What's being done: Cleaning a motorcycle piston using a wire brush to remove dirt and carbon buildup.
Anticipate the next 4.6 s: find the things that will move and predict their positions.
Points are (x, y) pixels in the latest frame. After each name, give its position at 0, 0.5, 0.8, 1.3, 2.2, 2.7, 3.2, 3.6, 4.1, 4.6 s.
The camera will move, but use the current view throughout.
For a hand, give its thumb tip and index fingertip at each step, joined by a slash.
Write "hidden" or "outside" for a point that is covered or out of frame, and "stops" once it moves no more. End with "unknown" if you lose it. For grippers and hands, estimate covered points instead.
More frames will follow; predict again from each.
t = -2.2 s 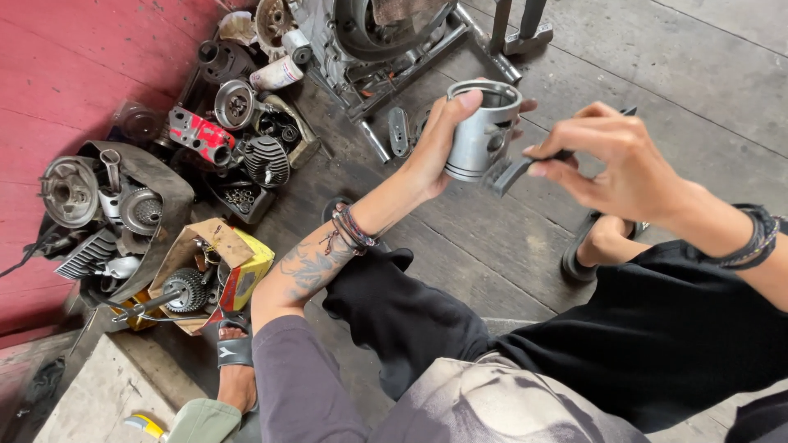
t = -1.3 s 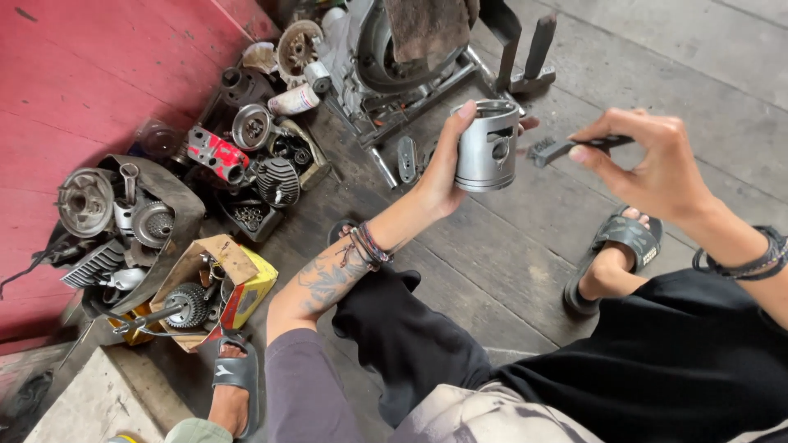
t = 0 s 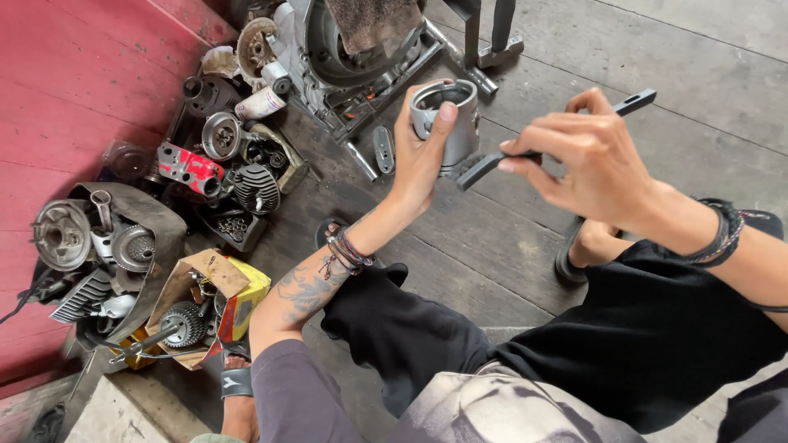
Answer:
silver metal piston: (447, 127) (457, 132) (447, 128) (451, 116) (505, 146) (476, 130) (476, 131) (475, 136) (466, 129) (451, 126)
black-handled wire brush: (557, 141) (548, 165) (589, 113) (587, 113) (622, 71) (571, 176) (574, 174) (581, 163) (617, 151) (583, 151)
left hand: (455, 111)/(455, 90) (419, 96)/(463, 93) (389, 84)/(479, 92) (383, 79)/(491, 73) (489, 152)/(525, 92) (446, 105)/(481, 73) (440, 107)/(486, 71) (436, 106)/(488, 75) (429, 113)/(467, 65) (410, 112)/(447, 59)
right hand: (506, 161)/(515, 158) (509, 165)/(514, 162) (557, 114)/(568, 110) (549, 131)/(570, 108) (608, 92)/(604, 47) (539, 159)/(520, 157) (540, 165)/(521, 163) (545, 154)/(530, 154) (595, 149)/(558, 144) (573, 140)/(558, 133)

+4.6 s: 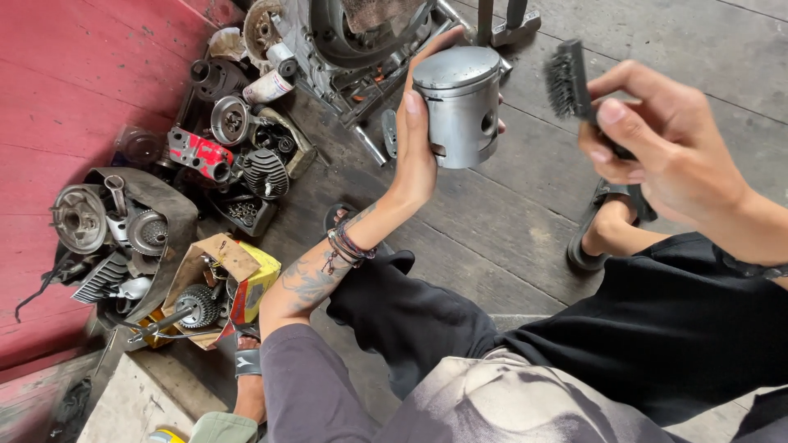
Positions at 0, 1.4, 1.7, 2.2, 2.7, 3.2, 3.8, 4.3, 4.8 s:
silver metal piston: (459, 108) (491, 140) (492, 146) (509, 167) (501, 149) (501, 133) (501, 137) (493, 129) (484, 129)
black-handled wire brush: (606, 133) (612, 105) (619, 102) (651, 65) (635, 111) (616, 130) (611, 136) (614, 128) (647, 110)
left hand: (414, 94)/(454, 33) (443, 118)/(505, 52) (443, 124)/(506, 59) (463, 157)/(519, 77) (509, 201)/(529, 106) (511, 191)/(512, 117) (512, 185)/(507, 102) (510, 176)/(502, 105) (506, 171)/(494, 104)
right hand: (595, 121)/(577, 113) (579, 132)/(591, 118) (581, 128)/(596, 113) (635, 70)/(623, 52) (598, 131)/(605, 108) (577, 141)/(584, 125) (568, 141)/(570, 135) (572, 135)/(572, 122) (590, 117)/(585, 103)

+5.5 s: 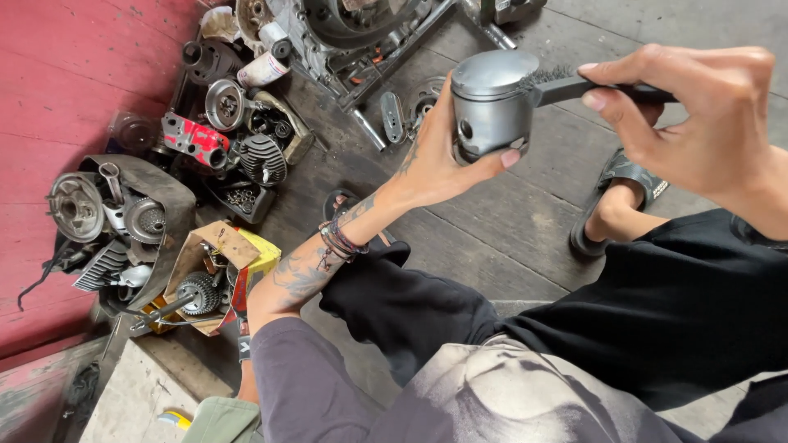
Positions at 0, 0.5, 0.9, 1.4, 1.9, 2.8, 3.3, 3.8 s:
silver metal piston: (494, 107) (505, 106) (503, 112) (493, 112) (499, 117) (486, 86) (502, 11) (500, 159)
black-handled wire brush: (640, 91) (619, 126) (636, 112) (617, 148) (635, 126) (730, 12) (775, 24) (593, 157)
left hand: (513, 153)/(491, 68) (520, 151)/(483, 80) (492, 149)/(491, 75) (458, 113)/(474, 73) (471, 125)/(488, 64) (473, 116)/(492, 41) (533, 56)/outside (529, 156)/(499, 117)
right hand: (603, 83)/(598, 71) (568, 122)/(568, 116) (581, 111)/(582, 105) (565, 147)/(563, 139) (578, 126)/(578, 123) (716, 61)/(704, 42) outside (586, 166)/(588, 159)

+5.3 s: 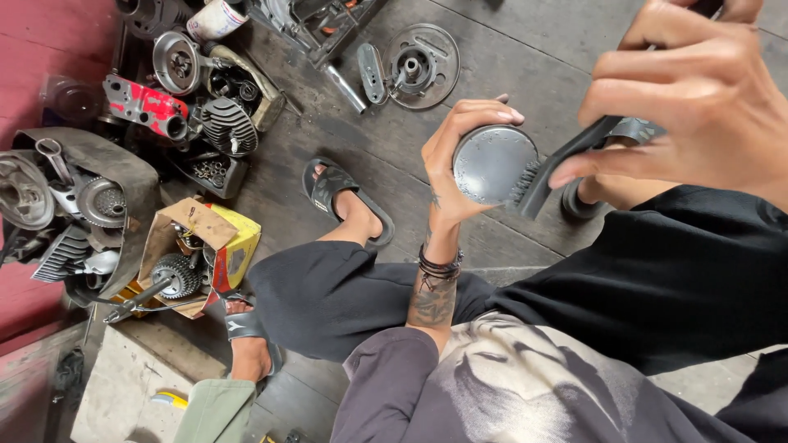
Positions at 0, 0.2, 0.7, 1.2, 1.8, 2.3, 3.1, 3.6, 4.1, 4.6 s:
silver metal piston: (495, 164) (501, 171) (510, 153) (509, 151) (517, 158) (518, 163) (509, 167) (511, 166) (530, 156) (532, 153)
black-handled wire brush: (606, 126) (615, 111) (608, 103) (591, 115) (618, 80) (591, 118) (619, 131) (634, 100) (620, 109) (602, 134)
left hand: (539, 173)/(512, 123) (542, 196)/(521, 128) (540, 157)/(516, 111) (533, 157)/(513, 110) (538, 153)/(525, 115) (539, 154)/(526, 119) (550, 181)/(523, 125) (553, 189)/(526, 121) (559, 163)/(535, 113) (554, 163)/(540, 113)
right hand: (554, 166)/(612, 117) (561, 159)/(621, 114) (561, 149)/(610, 113) (543, 145)/(610, 115) (561, 134)/(624, 95) (545, 148)/(608, 117) (573, 167)/(629, 125) (582, 157)/(640, 121) (571, 152)/(641, 115) (562, 154)/(618, 128)

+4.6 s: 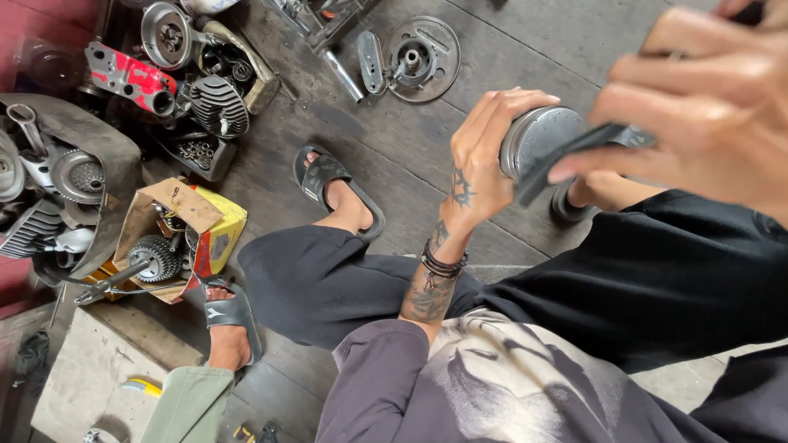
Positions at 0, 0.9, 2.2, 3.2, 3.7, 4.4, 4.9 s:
silver metal piston: (542, 145) (539, 170) (507, 145) (503, 164) (498, 165) (493, 182) (493, 166)
black-handled wire brush: (616, 128) (665, 101) (731, 16) (612, 102) (634, 82) (636, 104) (660, 32)
left hand: (562, 157)/(554, 104) (579, 193)/(561, 122) (431, 121)/(543, 90) (444, 152)/(540, 66) (442, 159)/(539, 63) (435, 140)/(566, 74) (417, 140)/(565, 74)
right hand: (573, 148)/(632, 123) (625, 139)/(675, 97) (724, 22)/(705, 44) (556, 135)/(620, 99) (578, 113)/(646, 88) (581, 135)/(651, 106) (639, 145)/(653, 50)

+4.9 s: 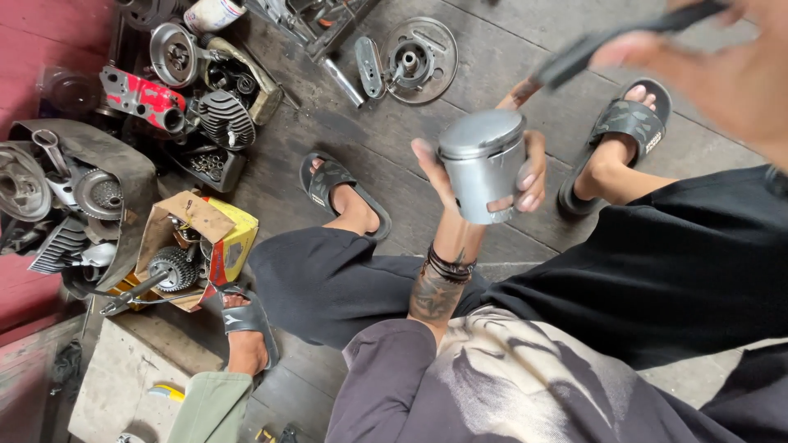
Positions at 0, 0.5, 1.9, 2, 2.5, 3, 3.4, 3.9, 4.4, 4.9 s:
silver metal piston: (486, 167) (494, 181) (503, 170) (500, 170) (495, 173) (484, 187) (490, 172) (478, 163) (515, 120) (572, 149)
black-handled wire brush: (653, 27) (627, 112) (641, 107) (650, 92) (652, 77) (631, 135) (636, 107) (727, 45) (636, 81) (643, 76)
left hand: (410, 145)/(556, 74) (433, 141)/(570, 85) (484, 186)/(514, 110) (480, 191)/(509, 115) (472, 199)/(501, 120) (458, 217)/(497, 132) (441, 185)/(510, 119) (400, 149)/(490, 73) (500, 175)/(456, 65) (524, 151)/(551, 82)
right hand: (637, 142)/(646, 46) (569, 158)/(642, 116) (587, 134)/(657, 111) (594, 141)/(659, 107) (589, 128)/(657, 102) (565, 186)/(640, 142) (576, 144)/(649, 110) (686, 67)/(702, 42) (563, 175)/(608, 71) (589, 143)/(590, 61)

